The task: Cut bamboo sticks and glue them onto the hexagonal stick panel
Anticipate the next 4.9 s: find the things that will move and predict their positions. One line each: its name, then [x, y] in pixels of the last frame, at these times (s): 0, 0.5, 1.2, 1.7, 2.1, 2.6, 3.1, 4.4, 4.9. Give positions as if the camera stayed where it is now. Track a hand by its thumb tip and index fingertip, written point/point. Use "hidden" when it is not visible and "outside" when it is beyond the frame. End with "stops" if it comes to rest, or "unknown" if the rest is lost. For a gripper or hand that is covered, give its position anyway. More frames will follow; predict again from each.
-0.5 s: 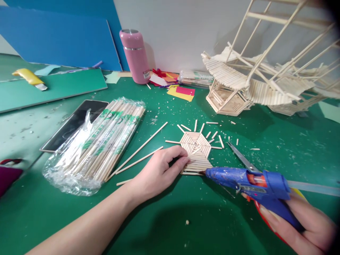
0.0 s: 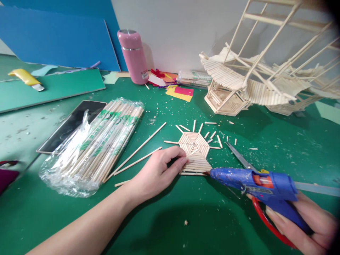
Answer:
blue hot glue gun: hidden [242, 184] [236, 188] [237, 180] [236, 179] [240, 179] [246, 180] [267, 184] [271, 168]
short bamboo stick: [193, 174] [187, 174] [184, 174] [186, 174] [186, 174] [187, 174] [189, 173] [197, 173] [199, 174]

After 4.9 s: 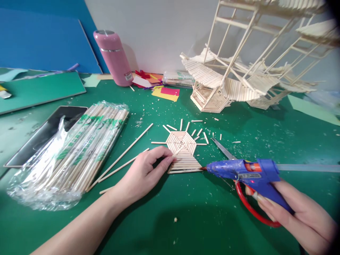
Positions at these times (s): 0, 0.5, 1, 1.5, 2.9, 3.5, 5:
blue hot glue gun: [251, 158] [254, 145] [257, 134] stops
short bamboo stick: [185, 171] [185, 172] [186, 171] [182, 172] [176, 173] [181, 171] [180, 171]
left hand: [173, 159]/[175, 164] [172, 160]/[175, 163] [174, 169]/[178, 170] [175, 173]/[178, 173] [170, 174]/[176, 172] [170, 177]/[174, 178] [171, 175]/[177, 174]

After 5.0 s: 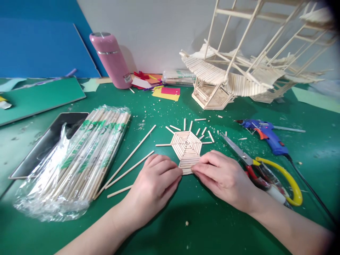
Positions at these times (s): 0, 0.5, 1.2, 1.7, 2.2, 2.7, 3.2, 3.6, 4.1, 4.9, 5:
scissors with red and yellow handles: [255, 166] [255, 166] [255, 166] [255, 166] [255, 166] [278, 170] [276, 166] stops
short bamboo stick: [188, 173] [185, 173] [186, 173] [186, 173] [195, 171] [196, 171] [186, 173] stops
left hand: [179, 177]/[186, 176] [181, 178]/[185, 177] [180, 180]/[185, 177] [179, 179]/[184, 177] [179, 180]/[185, 176] [180, 180]/[185, 176] [179, 182]/[184, 177] [178, 176]/[183, 171] [178, 172]/[182, 174] stops
right hand: [199, 171]/[191, 173] [196, 175]/[189, 177] [198, 177]/[187, 176] [198, 177]/[188, 177] [240, 170]/[230, 153] [285, 186]/[279, 167] [194, 173]/[188, 174] [195, 174]/[187, 174] [197, 172]/[192, 173] stops

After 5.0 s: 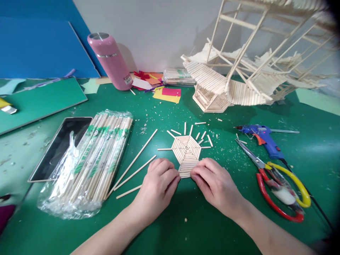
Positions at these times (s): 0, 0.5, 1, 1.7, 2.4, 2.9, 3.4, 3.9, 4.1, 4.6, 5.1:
short bamboo stick: [185, 177] [185, 177] [186, 177] [186, 176] [185, 177] [188, 177] [186, 178] [189, 178] [193, 177] [191, 175] [187, 175]
left hand: [179, 175]/[181, 180] [179, 175]/[181, 180] [179, 175]/[181, 180] [178, 181]/[184, 178] [178, 180]/[185, 176] [178, 179]/[183, 180] [179, 178]/[182, 181] [175, 174]/[180, 173] [183, 180]/[190, 178] [196, 181]/[200, 187] [192, 182]/[194, 183]
right hand: [195, 175]/[191, 178] [196, 175]/[192, 179] [196, 175]/[194, 180] [199, 185]/[189, 178] [198, 183]/[189, 178] [200, 179]/[192, 174] [198, 177]/[192, 178] [204, 175]/[203, 181] [203, 175]/[204, 183] [197, 178]/[197, 188] [193, 180]/[190, 189]

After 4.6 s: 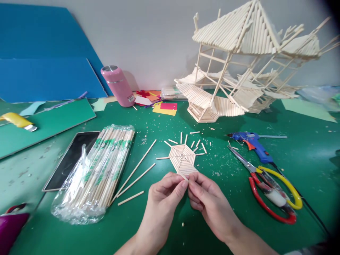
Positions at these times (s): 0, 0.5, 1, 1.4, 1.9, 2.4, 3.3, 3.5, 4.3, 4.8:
scissors with red and yellow handles: [258, 175] [258, 175] [258, 175] [260, 176] [224, 174] [234, 179] [202, 193] [202, 194] [204, 195] [205, 197]
short bamboo stick: [184, 178] [181, 178] [180, 178] [165, 167] [166, 168] [168, 170] [168, 172] [167, 172] [166, 177] [165, 178]
left hand: [188, 183]/[192, 188] [185, 184]/[187, 185] [184, 183]/[186, 190] [170, 173]/[173, 176] [171, 172]/[173, 177] [173, 174]/[174, 179] [174, 179]/[172, 185] [174, 179]/[172, 185] [175, 182]/[175, 189] [175, 183]/[174, 192]
right hand: [189, 180]/[190, 190] [186, 182]/[184, 191] [260, 161]/[263, 155] [271, 196]/[273, 181] [240, 191]/[242, 175] [236, 200]/[234, 177] [209, 214]/[206, 184] [210, 215]/[205, 184] [212, 214]/[208, 199] [211, 214]/[206, 197]

